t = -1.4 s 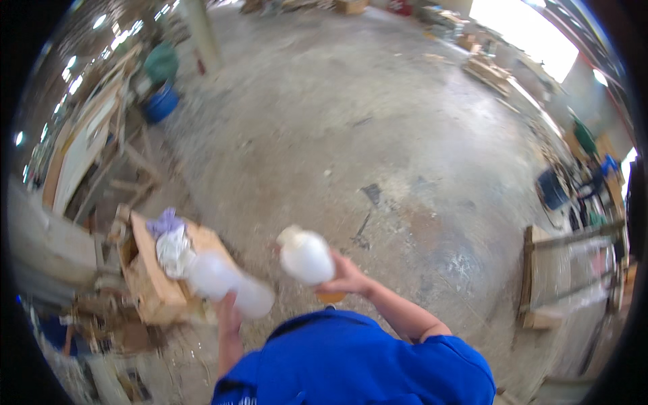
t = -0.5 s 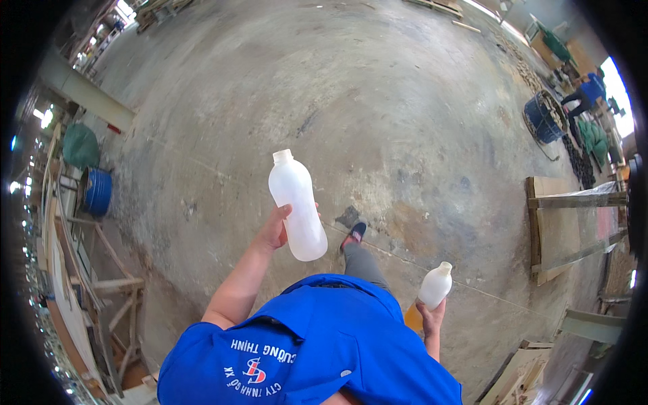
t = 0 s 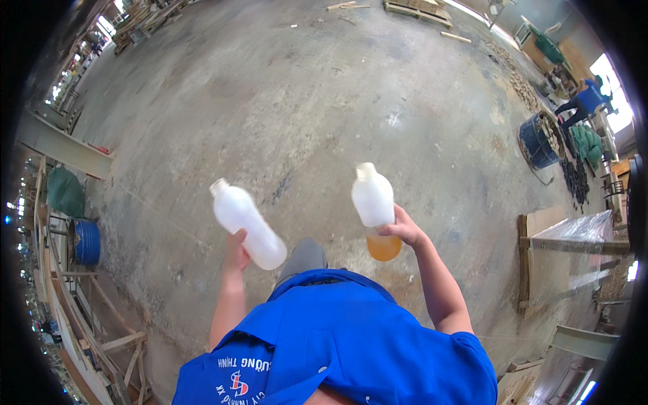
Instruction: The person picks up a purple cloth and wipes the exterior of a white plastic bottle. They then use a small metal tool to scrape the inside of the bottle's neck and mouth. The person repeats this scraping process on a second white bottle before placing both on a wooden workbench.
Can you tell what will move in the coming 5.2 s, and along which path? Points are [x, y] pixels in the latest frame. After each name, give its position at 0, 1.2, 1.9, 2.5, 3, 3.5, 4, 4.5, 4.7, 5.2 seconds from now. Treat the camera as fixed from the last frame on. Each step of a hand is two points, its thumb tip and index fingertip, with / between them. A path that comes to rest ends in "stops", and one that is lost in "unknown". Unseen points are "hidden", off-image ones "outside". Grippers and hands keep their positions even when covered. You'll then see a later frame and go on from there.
empty white plastic bottle: [248, 226] outside outside outside outside outside outside outside outside outside
white plastic bottle with amber liquid: [376, 211] [377, 17] [399, 7] outside outside outside outside outside outside outside
left hand: [242, 230]/[248, 211] [311, 3]/outside outside outside outside outside outside outside outside outside
right hand: [380, 231]/[372, 202] [375, 18]/[379, 17] [394, 6]/[401, 9] outside outside outside outside outside outside outside

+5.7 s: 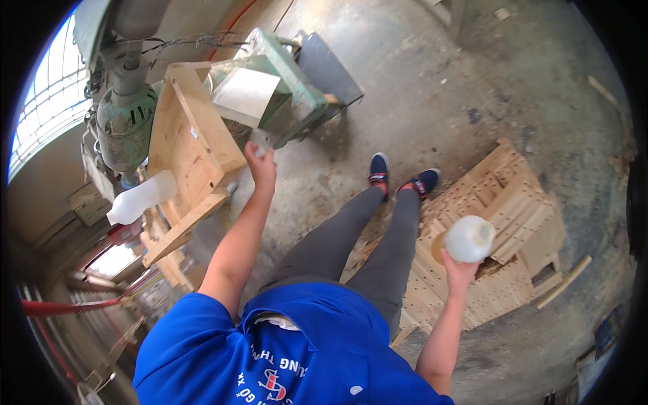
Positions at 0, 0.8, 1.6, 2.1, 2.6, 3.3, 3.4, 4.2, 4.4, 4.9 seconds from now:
white plastic bottle with amber liquid: [464, 241] [470, 234] [439, 208] [316, 90] outside outside outside outside outside outside
left hand: [272, 148]/[252, 141] [202, 144]/[177, 156] [399, 227]/[397, 168] [301, 96]/[280, 69] outside outside outside outside outside outside
right hand: [441, 251]/[469, 233] [452, 237]/[469, 228] [435, 240]/[441, 193] [364, 166]/[364, 64] outside outside outside unknown

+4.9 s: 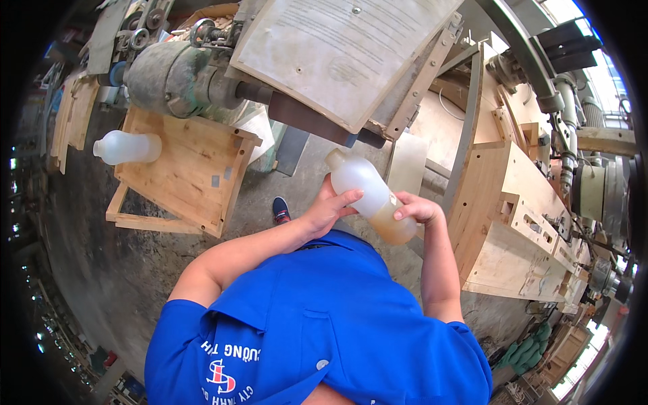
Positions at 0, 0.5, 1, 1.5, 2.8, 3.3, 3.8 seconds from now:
white plastic bottle with amber liquid: [372, 196] [359, 191] [376, 191] [376, 188] [341, 187] [337, 184] [336, 183]
left hand: [361, 192]/[354, 171] [347, 184]/[340, 168] [360, 182]/[356, 172] [359, 179]/[357, 168] [324, 177]/[327, 160] [319, 170]/[322, 158] [316, 166]/[324, 157]
right hand: [394, 218]/[374, 200] [379, 209]/[368, 185] [397, 200]/[380, 188] [396, 197]/[380, 187] [367, 215]/[363, 184] [354, 216]/[359, 185] [352, 214]/[360, 184]

